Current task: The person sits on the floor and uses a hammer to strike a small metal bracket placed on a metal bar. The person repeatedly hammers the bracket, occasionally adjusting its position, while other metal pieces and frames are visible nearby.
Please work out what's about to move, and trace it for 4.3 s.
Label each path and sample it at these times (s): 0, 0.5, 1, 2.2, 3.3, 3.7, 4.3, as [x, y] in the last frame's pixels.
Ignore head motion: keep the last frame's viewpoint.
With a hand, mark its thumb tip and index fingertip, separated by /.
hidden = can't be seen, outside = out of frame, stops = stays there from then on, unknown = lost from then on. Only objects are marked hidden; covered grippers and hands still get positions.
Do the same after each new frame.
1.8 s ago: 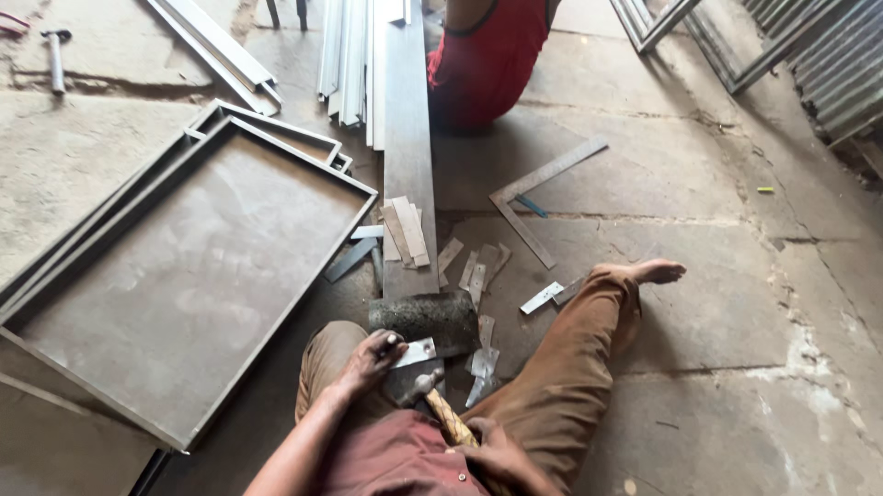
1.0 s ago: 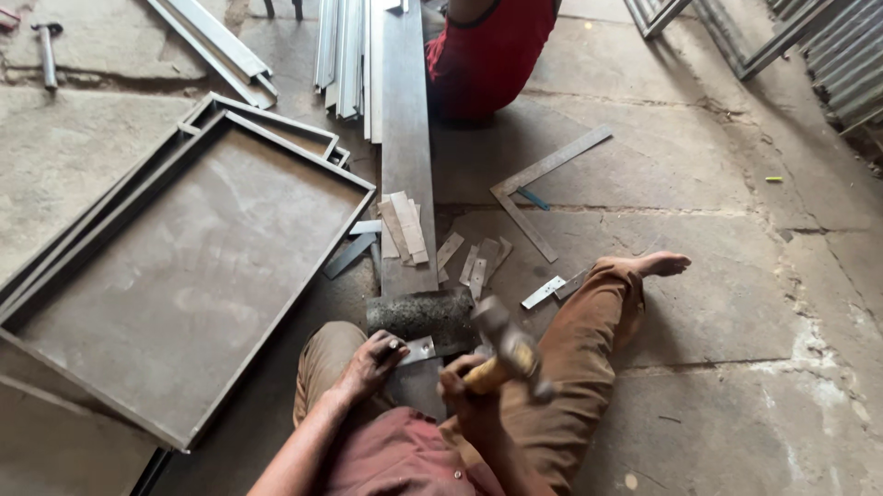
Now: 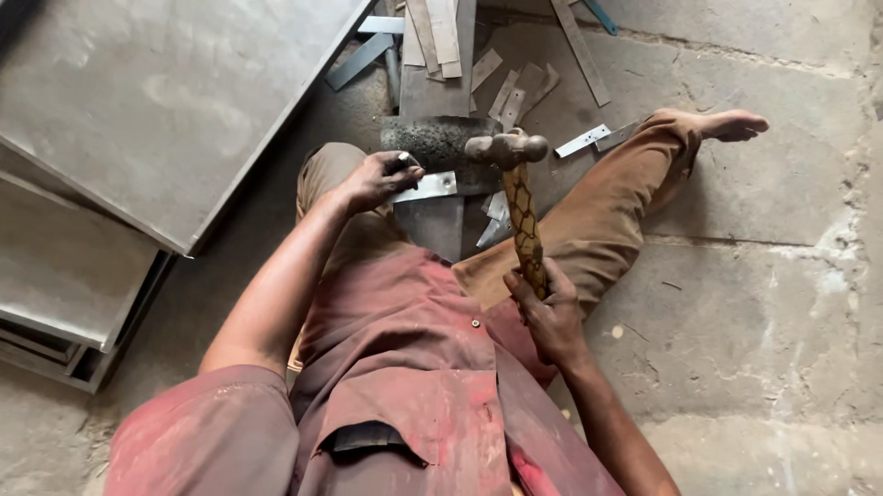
ball-peen hammer with patterned yellow handle: [523, 220] [541, 203] [741, 213] [597, 263] [485, 227] [494, 231] [490, 237]
short steel punch: [402, 161] [400, 180] [408, 191] [407, 195] [409, 185] [395, 177] [389, 191]
left hand: [417, 179]/[416, 184] [420, 186]/[417, 185] [422, 198]/[417, 194] [413, 200]/[409, 194] [416, 191]/[411, 182] [399, 201]/[393, 174] [385, 184]/[391, 180]
right hand: [509, 283]/[515, 280] [508, 278]/[515, 268] [643, 243]/[632, 234] [479, 263]/[493, 258] [501, 266]/[514, 254] [495, 270]/[506, 272] [493, 275]/[509, 278]

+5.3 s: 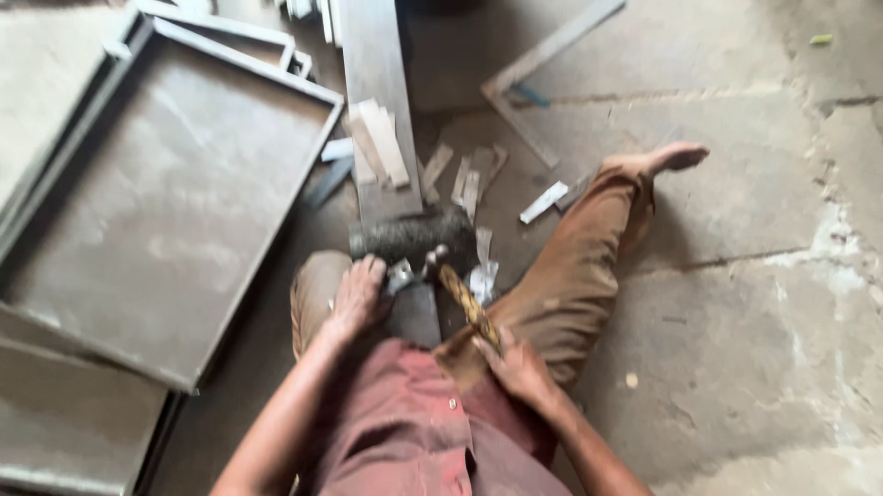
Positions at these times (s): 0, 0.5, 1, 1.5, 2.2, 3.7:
ball-peen hammer with patterned yellow handle: [468, 302] [467, 304] [452, 307] [446, 332] [404, 342] hidden
small flat metal bracket with holes: [396, 278] [386, 271] [384, 291] [380, 276] [383, 286] [367, 278]
short steel punch: hidden hidden [369, 278] [368, 257] [370, 266] [335, 276]
dark curved pitted pad: [414, 242] [414, 242] [414, 242] [414, 242] [414, 242] [531, 271]
left hand: [387, 296]/[383, 267] [383, 279]/[377, 273] [386, 283]/[371, 287] [384, 267]/[374, 265] [388, 276]/[373, 277] [376, 273]/[356, 282]
right hand: [479, 342]/[494, 335] [478, 346]/[492, 340] [458, 343]/[471, 329] [447, 340]/[461, 338] [428, 327]/[440, 343] [527, 265]/[525, 267]

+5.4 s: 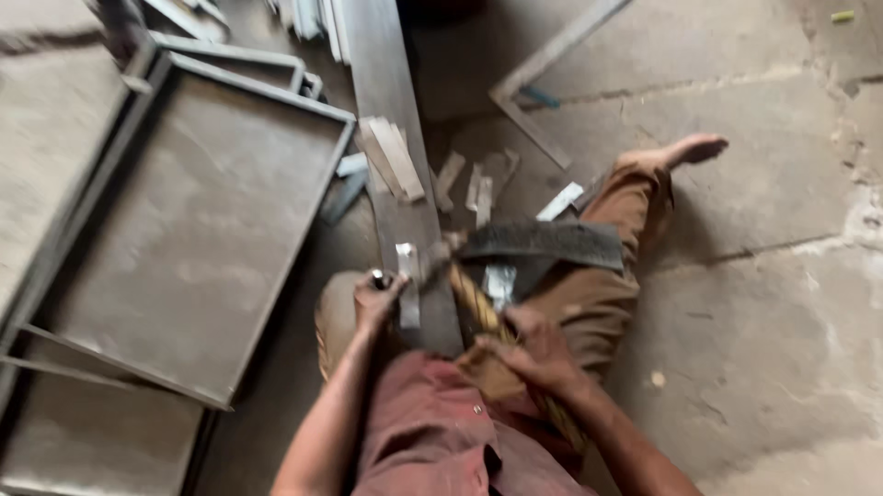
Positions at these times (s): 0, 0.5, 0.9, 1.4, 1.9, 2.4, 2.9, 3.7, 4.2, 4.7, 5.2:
ball-peen hammer with patterned yellow handle: [476, 303] [483, 252] [446, 252] [436, 273] [434, 272] [442, 305] [438, 287] [430, 268] [446, 286] [471, 369] [471, 369]
small flat metal bracket with holes: [408, 285] [410, 279] [414, 277] [417, 279] [414, 280] [414, 275] [413, 276] [415, 274] [414, 272] [385, 274] [391, 261]
left hand: [405, 280]/[395, 288] [412, 291]/[392, 296] [416, 289]/[393, 295] [418, 298]/[399, 295] [416, 297]/[400, 294] [416, 298]/[400, 293] [416, 295]/[397, 290] [418, 293]/[399, 284] [416, 293]/[399, 286] [404, 289]/[385, 293] [393, 288]/[382, 272]
right hand: [496, 348]/[501, 331] [488, 306]/[504, 295] [475, 286]/[488, 276] [481, 296]/[493, 286] [458, 289]/[471, 279] [479, 310]/[485, 297] [482, 307]/[490, 293] [465, 290]/[484, 281] [487, 311]/[502, 298] [509, 328]/[526, 340] [538, 209]/[543, 201]

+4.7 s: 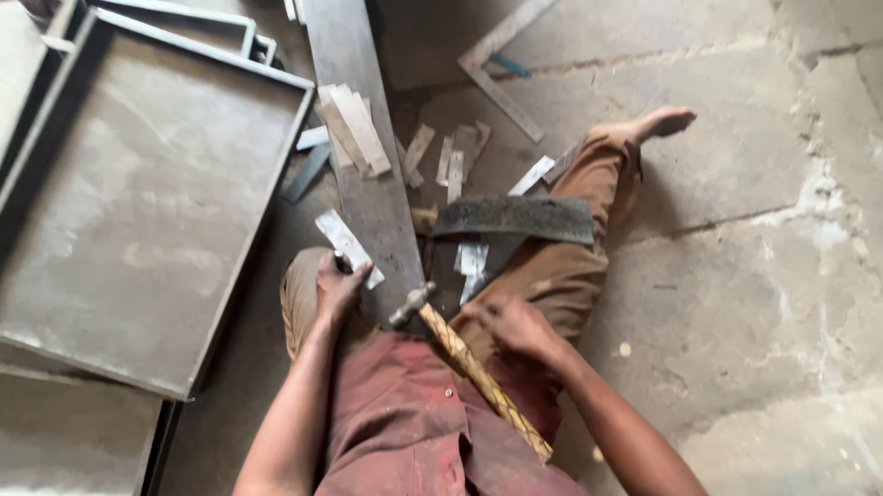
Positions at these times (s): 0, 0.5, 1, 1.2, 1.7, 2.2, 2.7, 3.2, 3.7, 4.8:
ball-peen hammer with patterned yellow handle: [462, 355] [462, 355] [462, 355] [462, 355] [462, 355] [462, 355] [462, 355] [444, 342] [422, 277] [676, 290]
small flat metal bracket with holes: [349, 248] [357, 235] [374, 246] [367, 253] [361, 228] [393, 252] [393, 249] [368, 258] [357, 263] [354, 262]
short steel punch: [341, 262] [353, 258] [359, 265] [353, 263] [344, 249] [353, 240] [362, 231] [383, 232] [391, 239] [389, 240]
dark curved pitted pad: [515, 219] [511, 215] [457, 204] [442, 234] [420, 231] [386, 222] stops
left hand: [368, 265]/[347, 267] [357, 262]/[347, 246] [378, 283]/[359, 258] [374, 276]/[355, 258] [354, 264]/[343, 246] [376, 273]/[375, 254] [379, 228]/[379, 228] [401, 233]/[395, 232] stops
right hand: [473, 312]/[487, 324] [510, 196]/[516, 188] [497, 197]/[488, 187] [481, 220]/[477, 210] [456, 234]/[451, 237] [424, 244]/[441, 251] [408, 252]/[425, 246] [446, 352]/[456, 328] [455, 306]/[450, 260] [622, 310]/[600, 277]

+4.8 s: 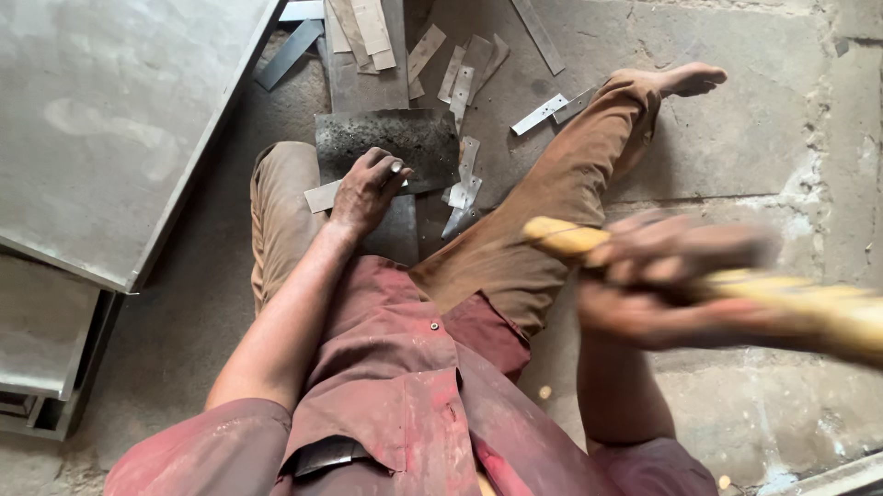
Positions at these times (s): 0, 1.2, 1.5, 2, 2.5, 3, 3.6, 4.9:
ball-peen hammer with patterned yellow handle: [759, 292] [462, 305] [462, 305] [448, 292] [490, 208] [439, 181] [437, 146] [439, 187]
small flat metal bracket with holes: [348, 190] [351, 153] [367, 144] [374, 148] [384, 167] stops
short steel punch: [392, 171] [322, 167] [351, 153] [376, 161] [343, 156] [332, 172] [331, 175] [338, 172]
dark curved pitted pad: [388, 147] [447, 154] [581, 142] [565, 167] stops
left hand: [408, 172]/[400, 165] [347, 165]/[335, 164] [369, 154]/[354, 155] [393, 166]/[372, 158] [382, 170]/[340, 143] [382, 194]/[344, 178] [377, 191]/[345, 170] [382, 192]/[342, 179]
right hand: [670, 299]/[648, 257] [503, 142]/[519, 139] [546, 169]/[576, 152] [435, 304]/[448, 283] [467, 253]/[484, 235] [454, 211]/[465, 202] [455, 201]/[468, 193] [461, 227]/[480, 219]

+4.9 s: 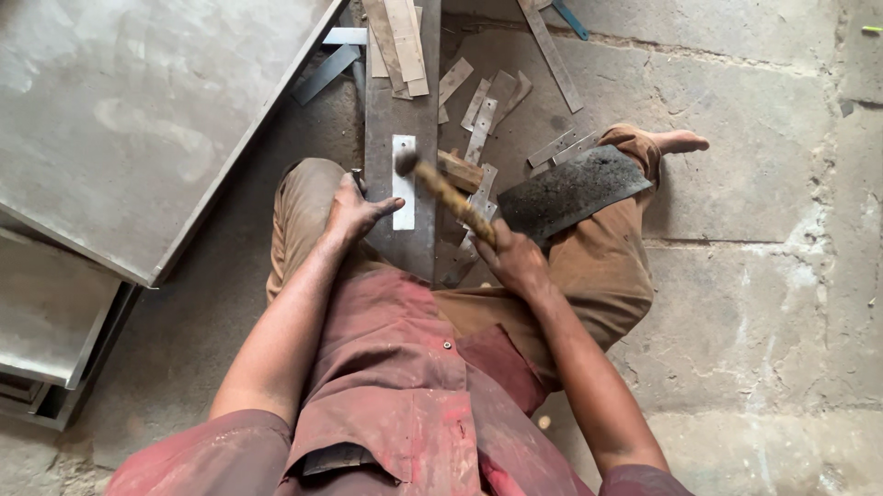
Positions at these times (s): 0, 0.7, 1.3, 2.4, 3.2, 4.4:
ball-peen hammer with patterned yellow handle: [455, 201] [452, 175] [480, 190] [453, 184] [447, 175] [460, 327]
small flat metal bracket with holes: [403, 183] [400, 177] hidden [394, 179] [396, 180] [474, 201]
short steel punch: [359, 180] [359, 177] [365, 184] [360, 181] [366, 183] [454, 184]
left hand: [400, 203]/[361, 188] [393, 196]/[363, 186] [375, 185]/[367, 183] [394, 203]/[366, 182] [395, 207]/[372, 191] [471, 194]/[460, 195]
right hand: [475, 241]/[494, 235] [463, 219]/[479, 216] [474, 236]/[480, 242] [468, 230]/[484, 223] [459, 222]/[481, 225] [476, 375]/[479, 316]

